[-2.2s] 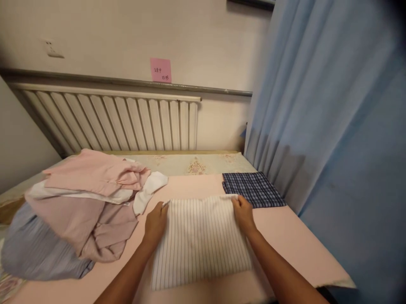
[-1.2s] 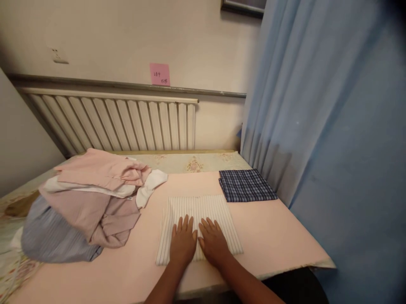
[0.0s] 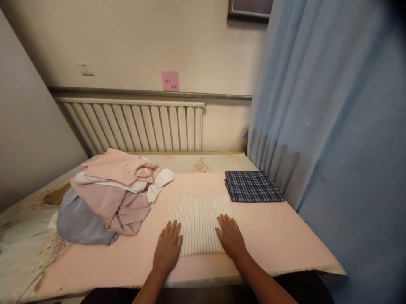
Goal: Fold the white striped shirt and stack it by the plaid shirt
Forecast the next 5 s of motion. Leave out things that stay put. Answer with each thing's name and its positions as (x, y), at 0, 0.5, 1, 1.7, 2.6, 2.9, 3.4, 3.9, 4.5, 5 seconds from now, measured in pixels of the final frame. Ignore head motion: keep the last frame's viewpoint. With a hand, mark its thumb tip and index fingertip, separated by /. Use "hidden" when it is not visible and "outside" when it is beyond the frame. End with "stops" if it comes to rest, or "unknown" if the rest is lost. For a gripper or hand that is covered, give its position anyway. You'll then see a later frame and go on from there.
white striped shirt: (201, 223) (201, 223) (201, 223) (201, 223) (200, 228) (199, 229) (207, 230) (186, 236) (189, 225) (188, 225)
right hand: (219, 229)/(218, 218) (219, 229)/(218, 219) (218, 229)/(218, 219) (218, 228)/(216, 217) (203, 204)/(201, 200) (204, 202)/(204, 203) (214, 213)/(213, 211) (194, 194)/(197, 198) (229, 220)/(230, 223) (222, 229)/(224, 232)

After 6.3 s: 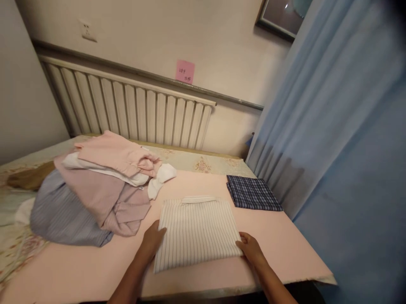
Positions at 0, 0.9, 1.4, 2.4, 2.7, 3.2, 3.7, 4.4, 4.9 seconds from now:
white striped shirt: (198, 231) (212, 239) (213, 238) (215, 235) (215, 235) (215, 235) (215, 235) (212, 235) (244, 197)
left hand: (163, 228)/(165, 224) (166, 266)/(164, 266) (173, 273)/(169, 267) (207, 240)/(206, 226) (202, 237)/(198, 223) (199, 235)/(194, 221) (180, 234)/(176, 221) (178, 228)/(173, 230) (218, 189)/(213, 187)
right hand: (238, 242)/(235, 235) (252, 247)/(248, 241) (252, 251)/(245, 240) (250, 250)/(244, 239) (253, 243)/(249, 235) (213, 243)/(207, 228) (230, 229)/(230, 219) (235, 222)/(232, 224) (259, 192)/(253, 188)

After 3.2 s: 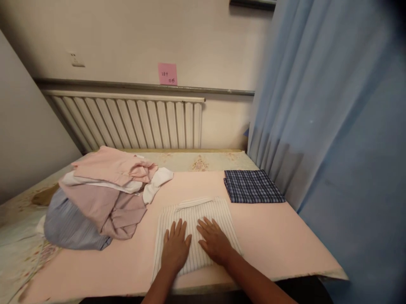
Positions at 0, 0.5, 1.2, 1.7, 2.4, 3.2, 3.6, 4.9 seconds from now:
white striped shirt: (195, 234) (195, 234) (195, 235) (222, 196) (254, 176) (250, 185) stops
left hand: (189, 235)/(186, 222) (171, 235)/(168, 223) (168, 230)/(165, 231) (200, 189)/(199, 187) (236, 171)/(235, 169) (231, 183)/(229, 180) (229, 184)/(227, 180) (235, 194)/(232, 187)
right hand: (201, 242)/(196, 228) (222, 227)/(222, 217) (226, 220)/(224, 221) (248, 187)/(244, 183) (277, 172)/(273, 168) (277, 182)/(272, 176) (277, 180)/(275, 175) (255, 187)/(254, 181)

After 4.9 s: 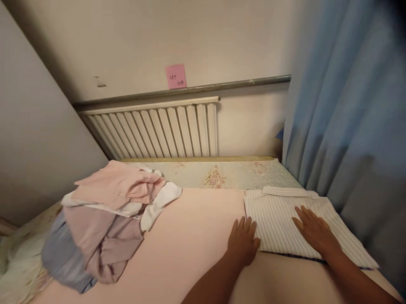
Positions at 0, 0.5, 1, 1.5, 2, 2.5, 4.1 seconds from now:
light pink buttoned garment: (119, 184) (119, 184) (119, 184) (119, 184) (116, 187) (103, 182) outside
left hand: (260, 239)/(256, 222) (204, 301)/(208, 269) (153, 277)/(162, 258) (155, 280)/(162, 261) (165, 266)/(172, 260) (160, 269)/(167, 262) (134, 262)/(151, 253)
right hand: (298, 223)/(294, 212) (279, 259)/(275, 240) (184, 275)/(180, 258) (127, 217)/(119, 206) (124, 204)/(116, 193) (101, 189)/(103, 185) outside

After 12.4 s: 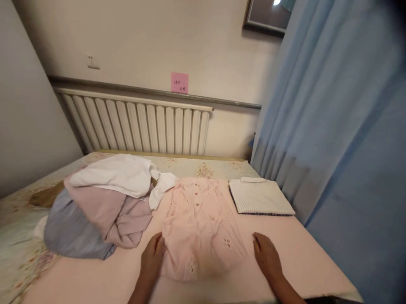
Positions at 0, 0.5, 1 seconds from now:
left hand: (162, 239)/(163, 235) (164, 248)/(165, 246) (166, 249)/(168, 249)

